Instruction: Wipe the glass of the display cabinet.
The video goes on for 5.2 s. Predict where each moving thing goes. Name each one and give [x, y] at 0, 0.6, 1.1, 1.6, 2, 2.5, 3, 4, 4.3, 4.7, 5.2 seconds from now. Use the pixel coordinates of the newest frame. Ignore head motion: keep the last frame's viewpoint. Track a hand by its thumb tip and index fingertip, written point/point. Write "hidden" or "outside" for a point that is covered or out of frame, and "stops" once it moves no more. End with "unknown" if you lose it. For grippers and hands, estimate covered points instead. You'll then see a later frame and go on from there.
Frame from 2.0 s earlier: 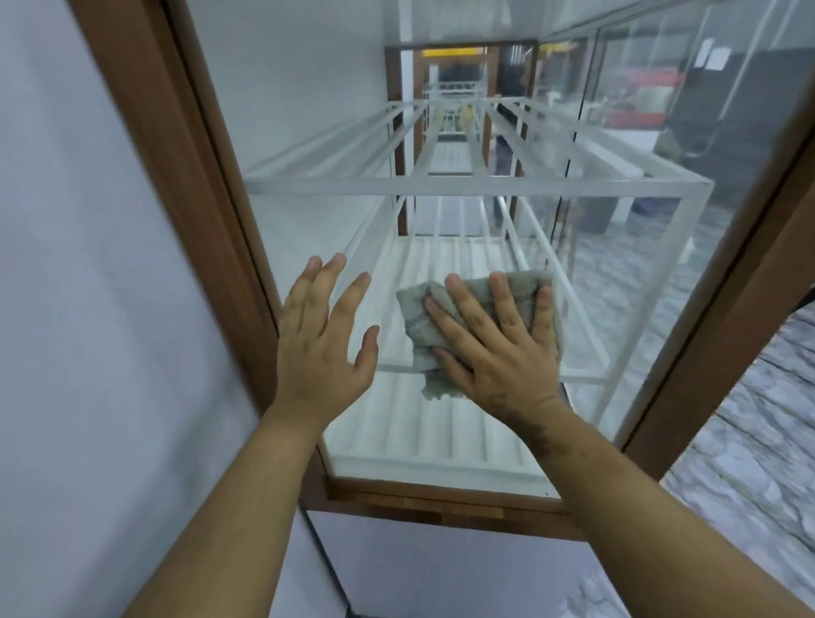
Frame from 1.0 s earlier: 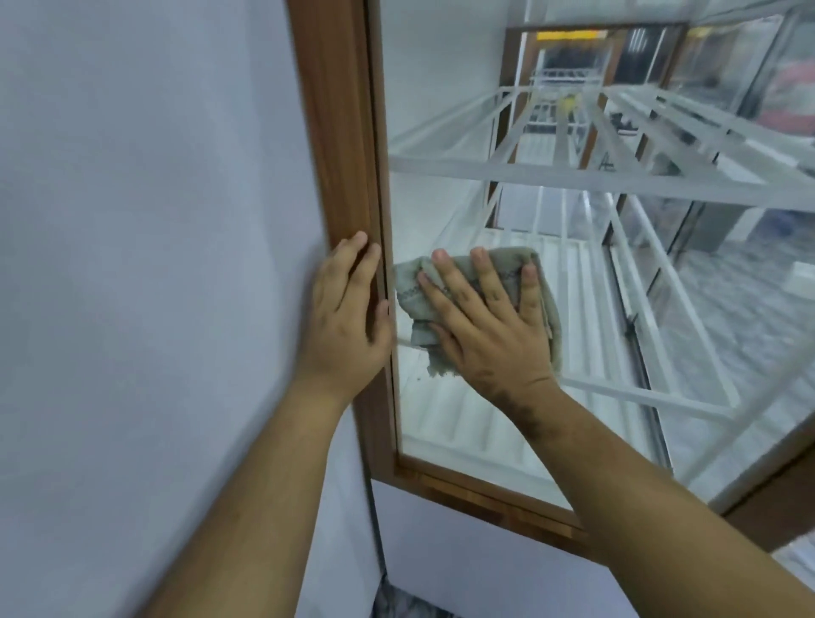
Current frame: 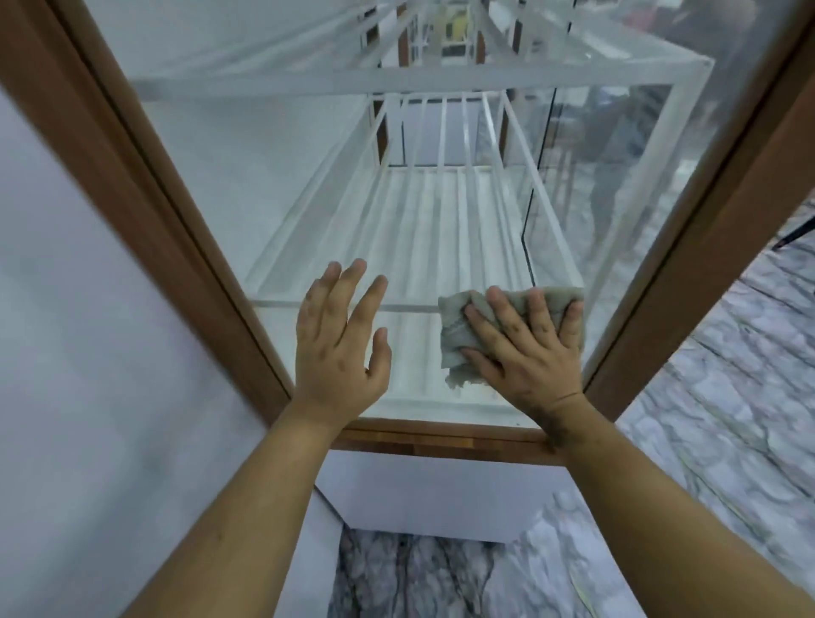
pale green rag: [507, 334] [551, 330] [550, 324] [473, 328] [389, 322] [368, 334] [354, 344] [499, 393] [490, 369] [489, 371] [404, 352]
left hand: [373, 321]/[374, 275] [397, 315]/[395, 276] [397, 305]/[390, 263] [310, 313]/[289, 273] [287, 316]/[260, 279] [225, 322]/[198, 283] [221, 355]/[201, 317] [396, 376]/[381, 345] [394, 374]/[381, 346] [312, 372]/[282, 346] [287, 374]/[260, 345]
right hand: [466, 336]/[478, 293] [510, 321]/[534, 279] [506, 314]/[529, 270] [438, 320]/[447, 279] [356, 316]/[354, 273] [339, 328]/[325, 292] [325, 344]/[313, 304] [461, 384]/[475, 351] [450, 362]/[470, 323] [466, 356]/[481, 321] [373, 342]/[378, 302]

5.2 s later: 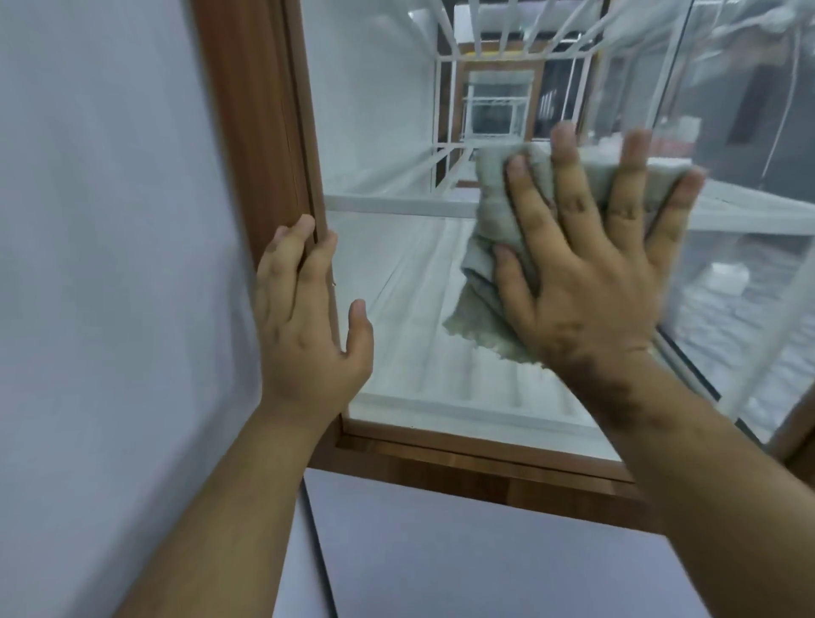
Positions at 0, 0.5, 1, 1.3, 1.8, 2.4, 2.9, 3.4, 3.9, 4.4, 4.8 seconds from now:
pale green rag: [560, 248] [492, 244] [501, 314] [421, 347] [720, 395] [605, 427] [518, 420] [504, 417] [410, 409] [411, 413] [702, 421]
left hand: [351, 295]/[323, 235] [306, 276]/[284, 206] [284, 290]/[282, 221] [351, 316]/[343, 265] [497, 395]/[493, 349] [507, 392]/[508, 341] [409, 384]/[395, 334] [356, 373]/[325, 329] [298, 387]/[291, 338] [320, 387]/[304, 338] [409, 393]/[398, 340]
right hand: [506, 234]/[534, 147] [442, 230]/[462, 151] [451, 295]/[475, 228] [378, 353]/[381, 292] [696, 373]/[713, 323] [567, 426]/[575, 377] [487, 419]/[491, 371] [475, 417]/[480, 371] [391, 415]/[383, 369] [396, 424]/[374, 378] [685, 414]/[692, 368]

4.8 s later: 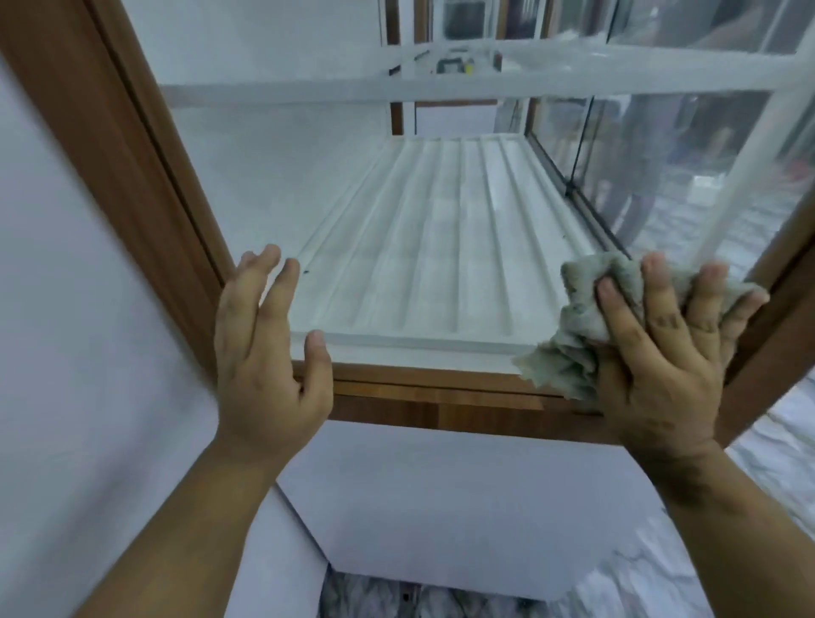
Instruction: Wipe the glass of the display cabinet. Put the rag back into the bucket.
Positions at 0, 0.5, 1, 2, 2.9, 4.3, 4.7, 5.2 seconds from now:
pale green rag: [624, 326] outside hidden hidden outside [703, 107] [658, 96] [616, 93]
left hand: [309, 323]/[288, 265] [375, 79]/outside outside/[661, 611] outside outside [668, 101]/[656, 109] [635, 84]/[624, 91] [596, 89]/[591, 95]
right hand: [609, 321]/[615, 268] outside outside unknown

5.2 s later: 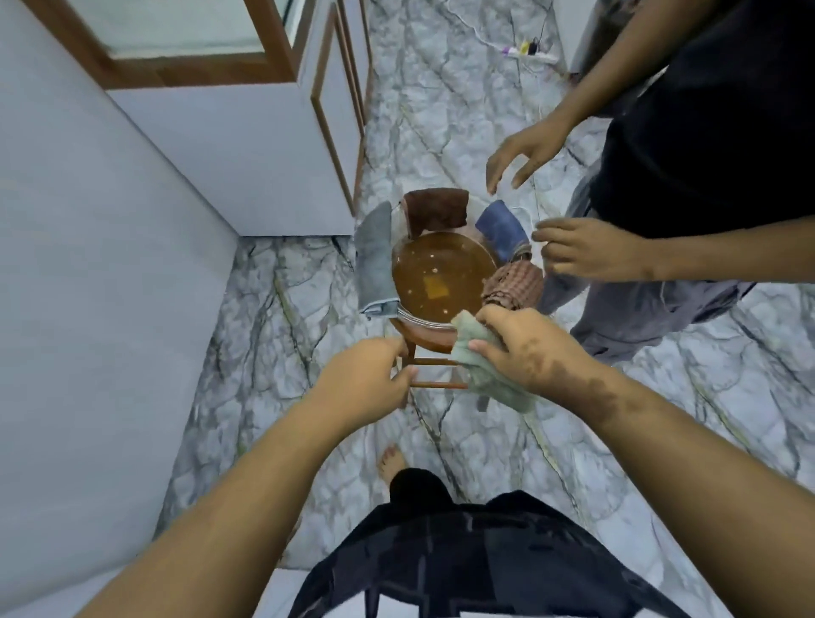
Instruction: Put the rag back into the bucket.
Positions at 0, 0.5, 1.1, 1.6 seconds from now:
pale green rag: [488, 363] [450, 320] [446, 320] [453, 321]
left hand: [415, 360]/[406, 357] [407, 317]/[400, 318] [421, 316]/[416, 310] [414, 318]/[408, 311]
right hand: [467, 335]/[474, 320] [429, 328]/[440, 322] [457, 338]/[465, 319] [471, 327]/[474, 323]

